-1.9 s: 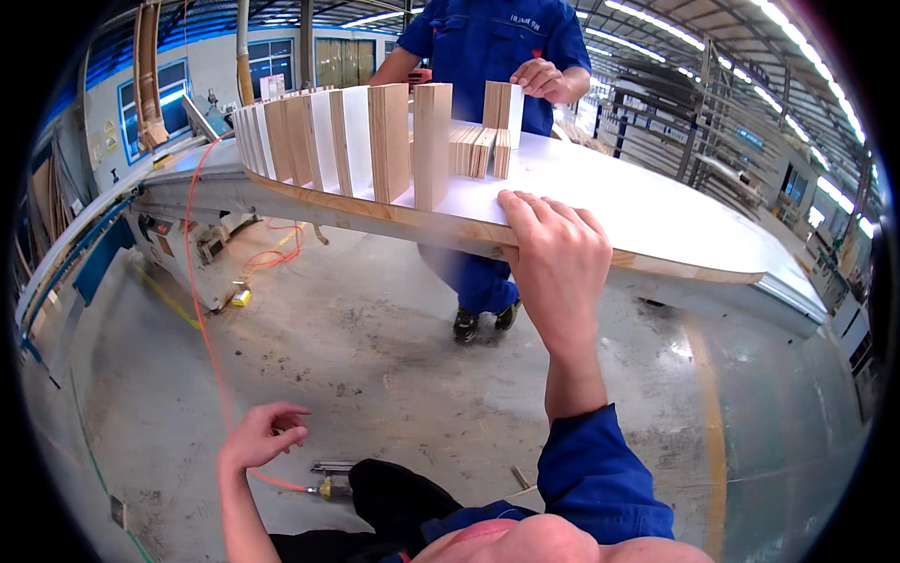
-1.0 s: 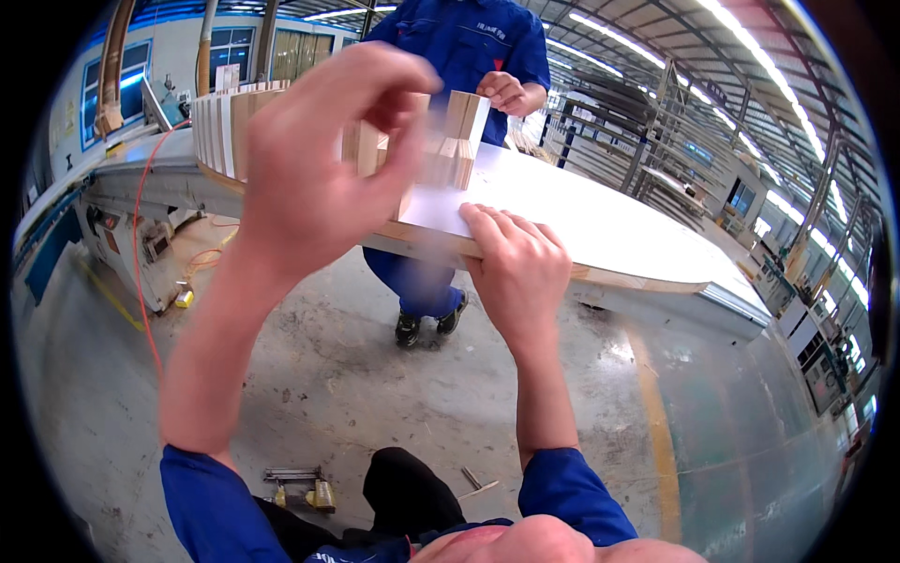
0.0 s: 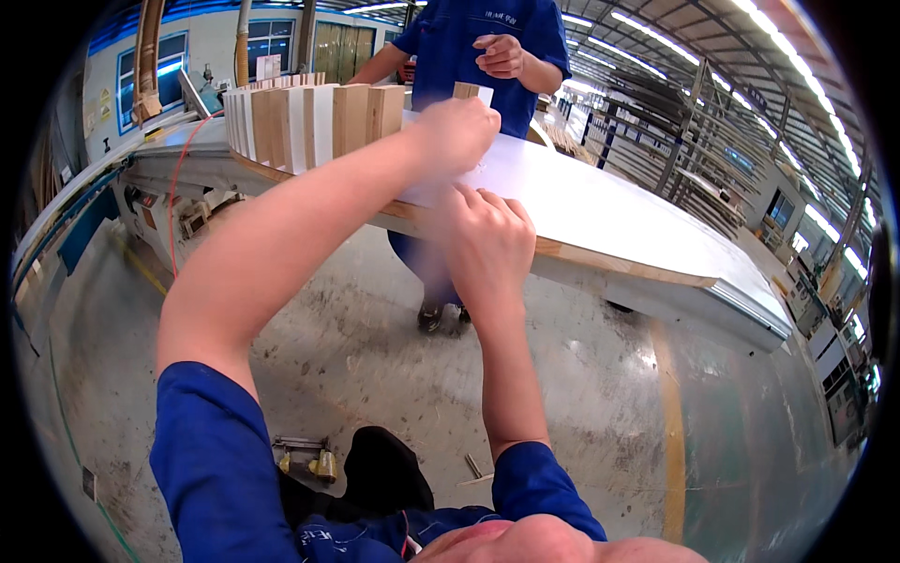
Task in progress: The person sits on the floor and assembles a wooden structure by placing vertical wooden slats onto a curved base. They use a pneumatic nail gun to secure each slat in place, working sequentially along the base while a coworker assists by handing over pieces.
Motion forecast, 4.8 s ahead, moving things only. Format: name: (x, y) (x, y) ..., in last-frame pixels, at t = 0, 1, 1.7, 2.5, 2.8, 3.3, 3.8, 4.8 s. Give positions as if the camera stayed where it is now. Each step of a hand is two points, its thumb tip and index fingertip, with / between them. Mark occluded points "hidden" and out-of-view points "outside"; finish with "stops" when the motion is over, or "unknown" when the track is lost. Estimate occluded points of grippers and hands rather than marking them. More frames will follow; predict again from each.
plywood slat: (471, 104) (509, 122) (515, 121) (443, 153) (437, 147) (436, 145) (431, 144) (437, 149)
left hand: (465, 143)/(471, 139) (494, 147)/(508, 145) (508, 176)/(511, 137) (420, 139)/(424, 120) (416, 118)/(417, 70) (423, 132)/(426, 88) (415, 122)/(435, 74) (426, 137)/(448, 74)
right hand: (460, 211)/(457, 201) (539, 166)/(556, 132) (562, 77)/(549, 50) (435, 186)/(443, 160) (434, 196)/(445, 170) (425, 207)/(440, 185) (425, 209)/(442, 187) (435, 208)/(450, 192)

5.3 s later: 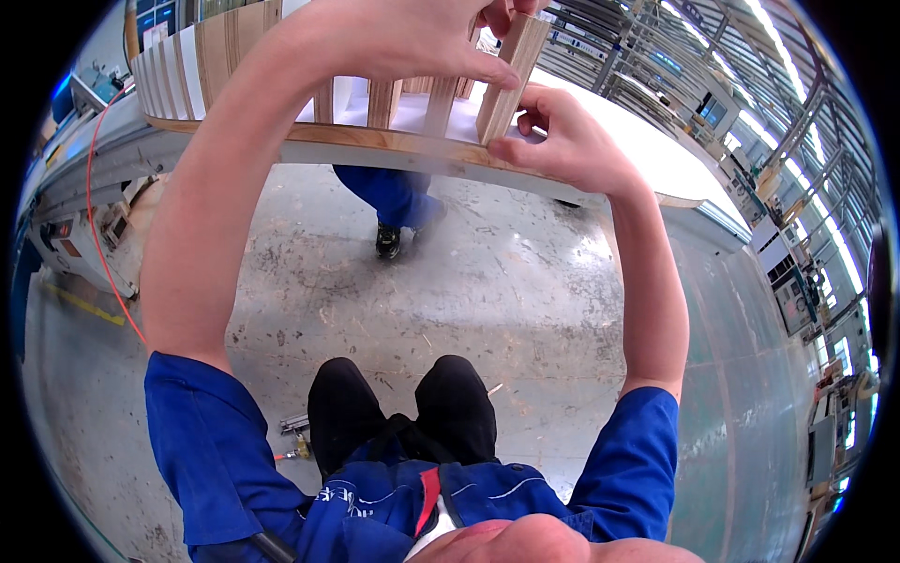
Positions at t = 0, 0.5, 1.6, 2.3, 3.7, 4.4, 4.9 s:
plywood slat: (510, 80) (508, 82) (493, 87) (600, 71) (509, 81) (508, 108) (502, 106)
pneumatic nail gun: (297, 438) (297, 438) (297, 438) (297, 438) (315, 329) (478, 284) (474, 276)
orange air hose: (98, 251) (98, 251) (98, 251) (98, 251) (162, 305) (306, 314) (304, 312)
left hand: (528, 76)/outside (534, 72)/(547, 0) (521, 60)/(512, 12) (265, 292)/(268, 295) (321, 330)/(319, 334) (436, 246)/(455, 248) (446, 235)/(462, 237)
right hand: (494, 147)/(496, 128) (520, 92)/(521, 55) (527, 26)/(532, 20) (601, 29)/(594, 12) (527, 17)/(534, 21) (549, 28)/(541, 31) unknown

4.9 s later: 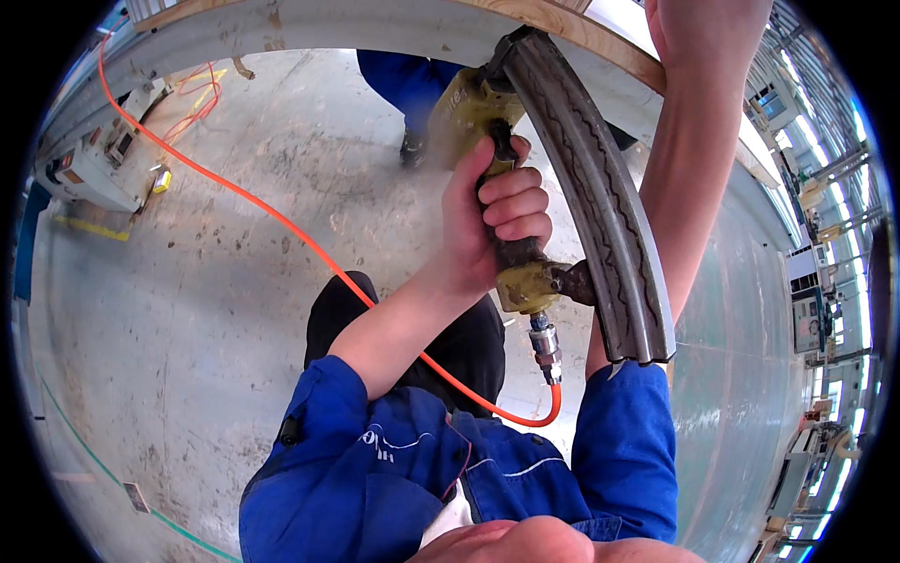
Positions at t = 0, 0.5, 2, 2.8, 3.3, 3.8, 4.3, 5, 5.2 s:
plywood slat: (578, 1) outside outside outside stops
pneumatic nail gun: (532, 190) (543, 204) (540, 216) (404, 197) (323, 300) (337, 349) (298, 384) stops
orange air hose: (281, 222) (285, 213) (229, 190) (66, 307) (112, 286) (147, 250) (56, 293) stops
left hand: (482, 136)/(504, 140) (486, 150)/(518, 148) (487, 162)/(525, 167) (343, 168)/(382, 152) (326, 314)/(315, 309) (350, 345)/(340, 345) (271, 86)/(243, 60) (401, 1)/outside outside

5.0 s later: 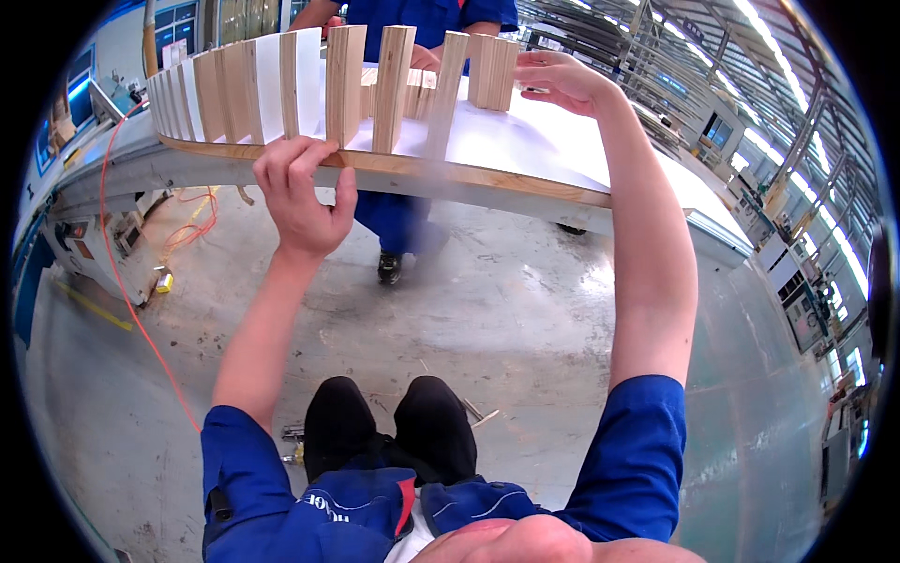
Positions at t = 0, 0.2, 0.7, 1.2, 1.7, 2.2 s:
white-faced plywood slat: (503, 75) (483, 74) (556, 62) (532, 116) (533, 102) (498, 85)
left hand: (346, 167)/(331, 143) (327, 166)/(318, 143) (342, 166)/(331, 142) (518, 198)/(490, 129) (427, 104)/(437, 72) (385, 159)/(387, 139)
right hand: (510, 73)/(518, 58) (482, 82)/(480, 70) (553, 68)/(536, 50) (550, 96)/(516, 106) (549, 93)/(514, 89) (482, 101)/(488, 63)

